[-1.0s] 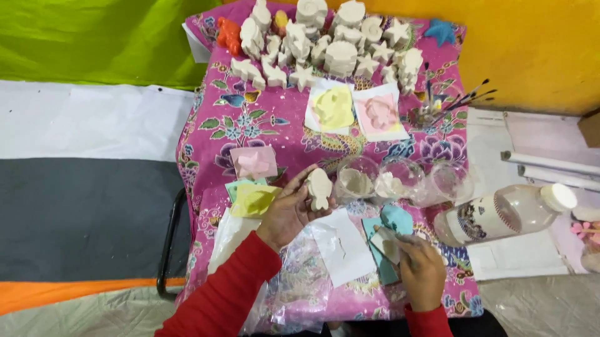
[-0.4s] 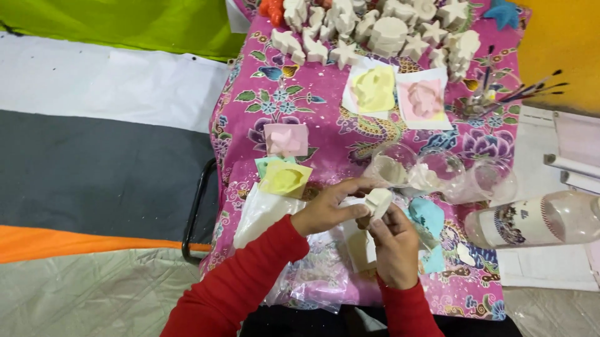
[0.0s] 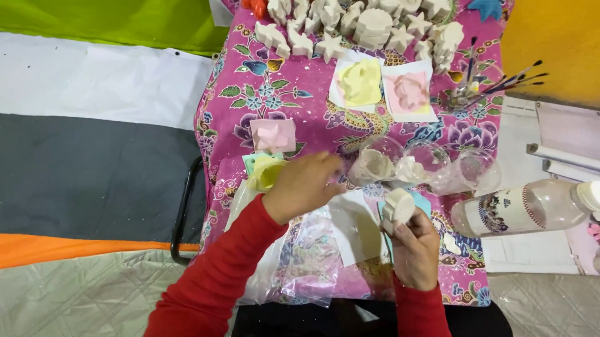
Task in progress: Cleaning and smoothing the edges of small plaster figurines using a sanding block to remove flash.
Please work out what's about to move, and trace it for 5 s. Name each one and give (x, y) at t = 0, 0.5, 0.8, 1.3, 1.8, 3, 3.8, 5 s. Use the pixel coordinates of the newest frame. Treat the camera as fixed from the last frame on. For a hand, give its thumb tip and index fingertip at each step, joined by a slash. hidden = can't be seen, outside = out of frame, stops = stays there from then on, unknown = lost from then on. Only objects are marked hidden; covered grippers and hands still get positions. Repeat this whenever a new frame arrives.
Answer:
white plaster figurine: (400, 205) (398, 222) (397, 215) (409, 210) (390, 200) (377, 213) (371, 238) (377, 202)
small off-white plaster piece: (390, 221) (389, 233) (387, 234) (393, 223) hidden hidden hidden hidden
small clear plastic bag: (310, 259) (310, 259) (343, 255) (354, 250) (366, 248) (358, 256) (357, 270) (377, 260)
left hand: (344, 188)/(340, 174) (321, 203)/(324, 204) (337, 211)/(337, 201) (340, 209)/(348, 209) (349, 210)/(354, 214) (361, 208)/(362, 206) (360, 234)/(357, 227) (371, 198)/(370, 184)
right hand: (395, 224)/(400, 205) (393, 237)/(399, 221) (394, 233)/(397, 208) (397, 226)/(411, 203) (374, 214)/(411, 176) (369, 226)/(387, 197) (372, 248)/(371, 232) (392, 233)/(396, 212)

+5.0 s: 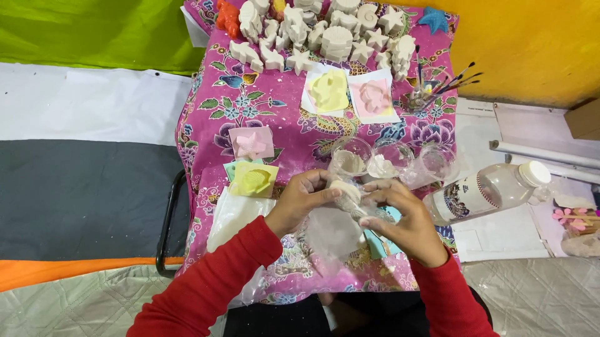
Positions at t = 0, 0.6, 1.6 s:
white plaster figurine: (346, 195) (347, 212) (343, 212)
small clear plastic bag: (335, 232) (339, 242) (340, 218)
left hand: (341, 192)/(340, 180) (339, 196)/(336, 193) (357, 189)/(342, 180)
right hand: (361, 221)/(362, 201) (353, 212)/(354, 201) (355, 202)/(351, 197)

